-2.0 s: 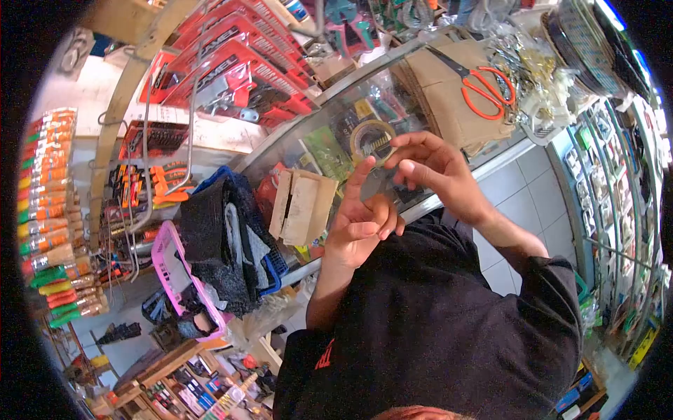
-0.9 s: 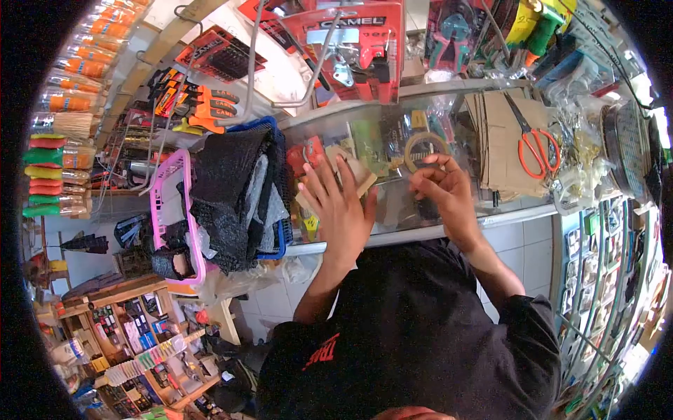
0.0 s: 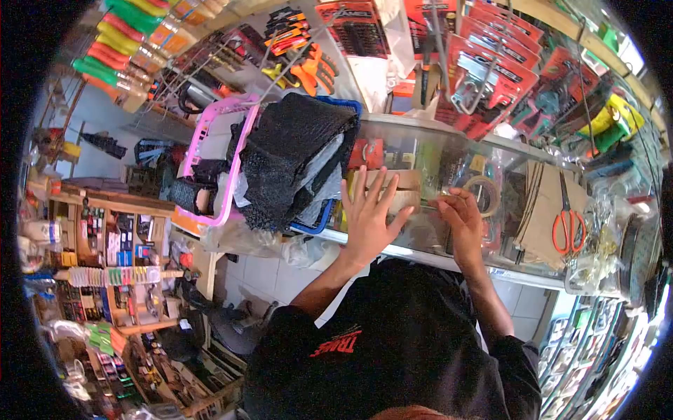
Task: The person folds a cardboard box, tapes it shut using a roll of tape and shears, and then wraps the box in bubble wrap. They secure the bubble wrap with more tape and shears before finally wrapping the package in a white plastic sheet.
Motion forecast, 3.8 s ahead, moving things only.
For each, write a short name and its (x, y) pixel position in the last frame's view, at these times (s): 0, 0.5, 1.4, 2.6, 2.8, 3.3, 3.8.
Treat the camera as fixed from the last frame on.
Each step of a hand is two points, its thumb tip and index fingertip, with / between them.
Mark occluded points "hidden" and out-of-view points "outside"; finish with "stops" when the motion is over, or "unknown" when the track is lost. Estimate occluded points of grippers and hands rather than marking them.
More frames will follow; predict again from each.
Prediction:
small cardboard box: (385, 193) (393, 191) (397, 184) (403, 187) stops
left hand: (405, 209)/(396, 175) (403, 208)/(399, 181) (412, 194)/(397, 161) (413, 189)/(400, 161) stops
right hand: (441, 206)/(449, 191) (431, 200)/(444, 183) (432, 200)/(449, 182) (431, 198)/(444, 181) (425, 211)/(441, 187) (432, 200)/(444, 183) (429, 197)/(440, 184)

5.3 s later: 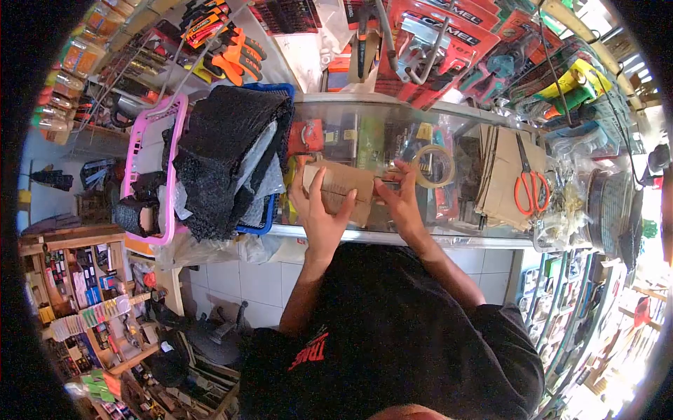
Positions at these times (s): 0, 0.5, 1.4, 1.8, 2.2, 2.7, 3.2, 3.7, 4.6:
small cardboard box: (339, 190) (339, 186) (350, 174) stops
strip of clear tape: (388, 176) (388, 174) (393, 161) (400, 172) (393, 176) stops
left hand: (353, 193)/(321, 167) (352, 191)/(321, 166) (360, 175)/(333, 151) (365, 170)/(341, 146) stops
right hand: (377, 181)/(395, 162) (374, 182)/(392, 156) (382, 170)/(397, 135) (402, 181)/(409, 164) (384, 186)/(393, 169) (379, 186)/(392, 165) stops

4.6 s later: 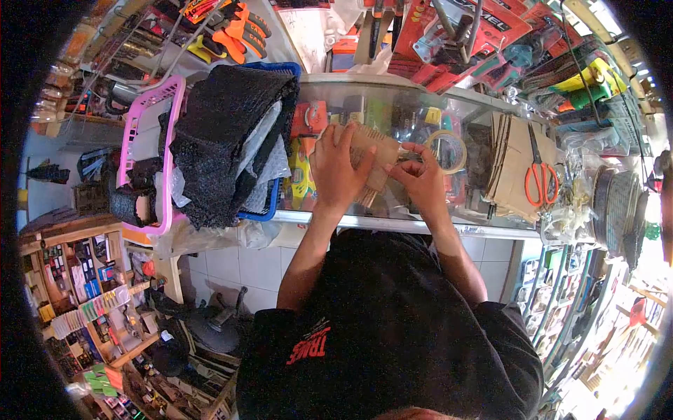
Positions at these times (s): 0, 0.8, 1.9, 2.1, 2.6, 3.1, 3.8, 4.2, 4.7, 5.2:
left hand: (371, 151)/(351, 123) (371, 151)/(351, 122) (387, 168)/(350, 117) (387, 168)/(350, 117) (388, 168)/(353, 119) (389, 167)/(355, 121) (384, 164)/(355, 121) (387, 169)/(359, 122) (372, 181)/(361, 119) (369, 189)/(381, 133)
right hand: (388, 168)/(402, 146) (385, 170)/(402, 148) (391, 174)/(400, 154) (390, 174)/(400, 162) (388, 172)/(398, 176) (387, 174)/(394, 179) (389, 171)/(395, 176) (389, 170)/(394, 173) stops

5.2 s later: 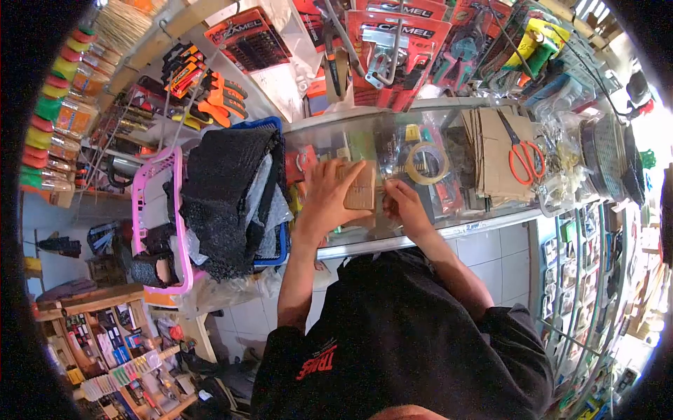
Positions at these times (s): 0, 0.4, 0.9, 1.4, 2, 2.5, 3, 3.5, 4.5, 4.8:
small cardboard box: (348, 190) (375, 218) (380, 238) (371, 234) (354, 209) (365, 197) (360, 200) (356, 196) (367, 200) (359, 194)
left hand: (365, 214)/(362, 161) (349, 243)/(345, 178) (333, 226)/(354, 189) (332, 212)/(355, 209) (315, 217)/(336, 203) (339, 214)/(319, 189) (320, 204)/(314, 190) (341, 204)/(344, 182) (333, 200)/(337, 176) (331, 201)/(331, 178)
right hand: (388, 184)/(383, 190) (376, 243)/(376, 219) (359, 265)/(356, 236) (360, 258)/(364, 253) (350, 246)/(344, 219) (390, 226)/(368, 218) (378, 235)/(360, 217) (366, 231)/(359, 212) (444, 187)/(454, 176) (449, 179)/(450, 175)

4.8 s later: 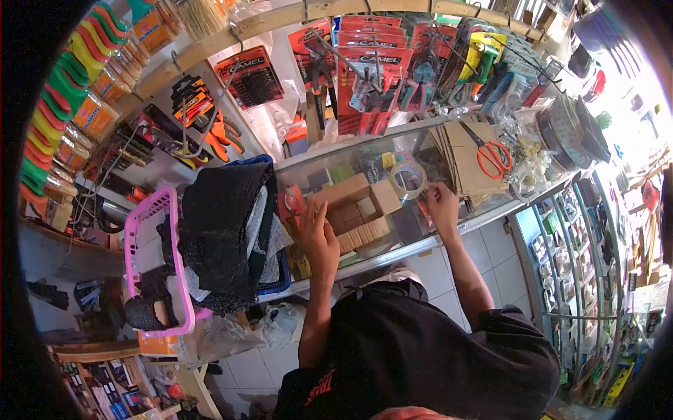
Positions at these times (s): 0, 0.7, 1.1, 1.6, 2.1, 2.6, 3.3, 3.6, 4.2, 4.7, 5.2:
roll of clear tape: (408, 180) (431, 206) (444, 204) (444, 210) (439, 213) (447, 208) (445, 205) (449, 204) (451, 206) (454, 205) (454, 201)
left hand: (327, 223)/(326, 201) (452, 235)/(449, 203) (457, 214)/(454, 191) (445, 207)/(443, 202) (439, 204)/(435, 205) (442, 193)/(439, 191) (435, 188)/(428, 189) (438, 187)/(430, 187) (437, 192)/(433, 190) (440, 191)/(436, 192) (441, 186)/(439, 186)
right hand: (429, 189)/(429, 185) (454, 210)/(452, 206) (466, 203)/(462, 199) (462, 199)/(452, 184) (446, 235)/(454, 197) (450, 218)/(451, 195) (449, 217)/(450, 192) (451, 216)/(453, 190) (454, 221)/(451, 195) (454, 222)/(452, 195) (450, 217)/(449, 190)

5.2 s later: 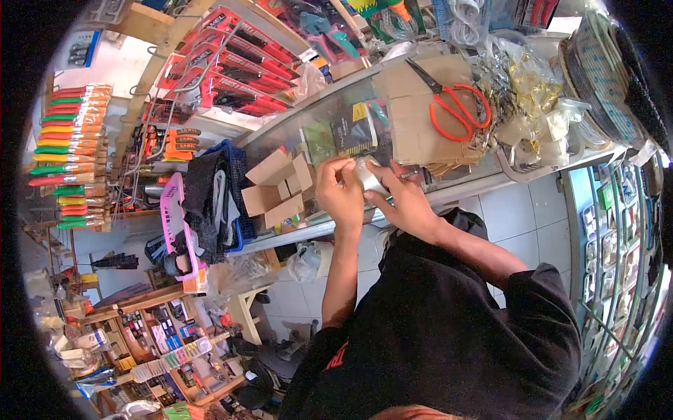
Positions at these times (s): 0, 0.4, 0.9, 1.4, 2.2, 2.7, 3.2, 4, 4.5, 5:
roll of clear tape: (369, 178) (369, 177) (371, 184) (371, 185) (370, 189) (371, 192) (373, 193) stops
orange-handled shears: (450, 102) (450, 102) (450, 102) (445, 102) (440, 157) (424, 163) (419, 163) (414, 162) (417, 160) (418, 157)
left hand: (351, 161)/(348, 161) (352, 157)/(346, 154) (373, 186)/(352, 160) (363, 174)/(354, 164) (355, 171)/(355, 167) (363, 174)/(360, 168) stops
right hand: (371, 196)/(371, 163) (367, 189)/(375, 147) (417, 173)/(408, 138) (449, 105)/(446, 90) (449, 167)/(429, 139) (430, 172)/(411, 146) (426, 170)/(402, 150) (423, 170)/(395, 151) (428, 168)/(399, 151) (427, 163)/(401, 150)

